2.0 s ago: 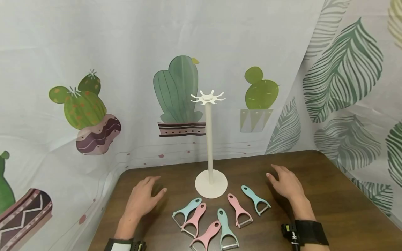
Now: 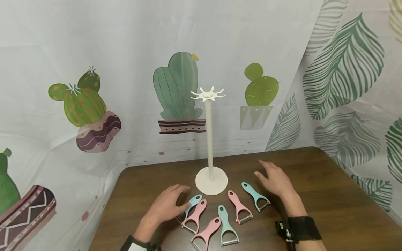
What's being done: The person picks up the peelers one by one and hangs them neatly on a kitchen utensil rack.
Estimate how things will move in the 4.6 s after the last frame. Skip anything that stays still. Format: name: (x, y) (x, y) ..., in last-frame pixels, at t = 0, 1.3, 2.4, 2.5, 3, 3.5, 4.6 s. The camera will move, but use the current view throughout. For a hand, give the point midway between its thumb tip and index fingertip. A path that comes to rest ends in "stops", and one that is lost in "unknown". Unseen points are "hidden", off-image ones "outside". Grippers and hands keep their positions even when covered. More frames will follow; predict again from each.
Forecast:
light blue peeler: (189, 205) (188, 204) (187, 201) (187, 199) (188, 196) (187, 191) (193, 182)
left hand: (187, 196) (190, 202) (188, 200) (188, 199) (189, 195) (189, 191) (193, 182)
right hand: (255, 166) (246, 167) (238, 170) (238, 170) (236, 170) (233, 169) (225, 165)

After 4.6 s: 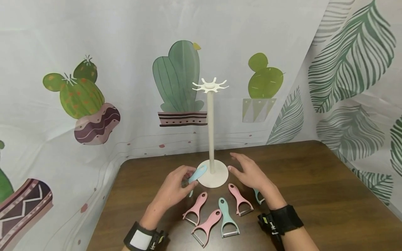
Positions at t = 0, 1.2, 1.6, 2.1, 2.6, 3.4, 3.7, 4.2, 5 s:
light blue peeler: (194, 177) (197, 165) (197, 163) (199, 160) (200, 156) (201, 148) (202, 145) (202, 139) (198, 127)
left hand: (194, 177) (198, 164) (198, 162) (198, 159) (199, 156) (200, 148) (200, 145) (200, 138) (196, 126)
right hand: (227, 160) (217, 156) (213, 154) (209, 153) (207, 152) (203, 151) (203, 151) (204, 147) (202, 153)

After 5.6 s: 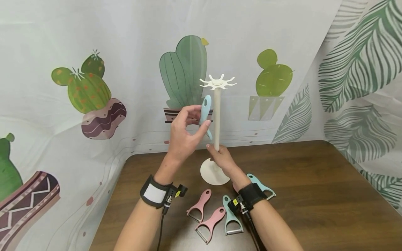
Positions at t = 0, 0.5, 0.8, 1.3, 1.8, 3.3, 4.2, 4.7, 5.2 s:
light blue peeler: (204, 116) (205, 111) (207, 108) (209, 105) (211, 104) stops
left hand: (202, 116) (203, 111) (204, 109) (206, 105) (209, 105) (207, 108) (203, 128) (202, 141) (202, 159)

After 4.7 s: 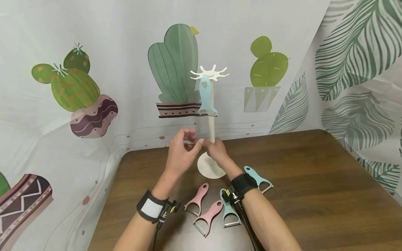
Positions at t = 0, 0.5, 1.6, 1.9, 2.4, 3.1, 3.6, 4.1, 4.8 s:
pink peeler: (198, 198) (198, 198) (198, 198) (200, 193) (201, 194) (200, 194) (200, 194) (199, 191) (196, 185)
left hand: (195, 137) (197, 154) (203, 181) (204, 185) (204, 188) (202, 190) (202, 189) (201, 184) (199, 179)

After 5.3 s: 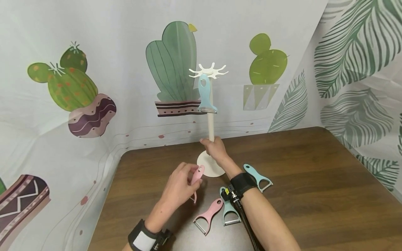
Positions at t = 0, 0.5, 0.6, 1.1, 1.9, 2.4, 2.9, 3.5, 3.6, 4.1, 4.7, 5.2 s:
pink peeler: (194, 181) (194, 179) (194, 179) (194, 176) (194, 173) (194, 169) (194, 167) (193, 162) (193, 162) (191, 159) (190, 156) (190, 152)
left hand: (196, 174) (196, 172) (196, 172) (195, 169) (194, 166) (194, 163) (194, 160) (193, 155) (193, 155) (190, 152) (189, 150) (190, 145)

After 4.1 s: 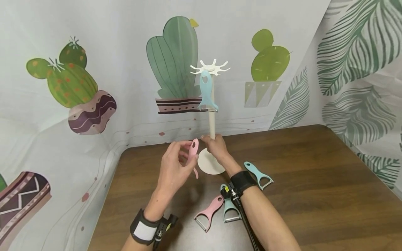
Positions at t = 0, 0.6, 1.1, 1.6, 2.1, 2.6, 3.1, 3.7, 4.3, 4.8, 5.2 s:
pink peeler: (192, 157) (191, 154) (192, 150) (191, 146) (190, 141) (189, 136) (189, 131) (188, 127) (187, 119) (186, 114) (185, 111)
left hand: (191, 150) (190, 147) (191, 143) (191, 139) (189, 134) (188, 128) (187, 125) (186, 120) (185, 112) (184, 107) (182, 105)

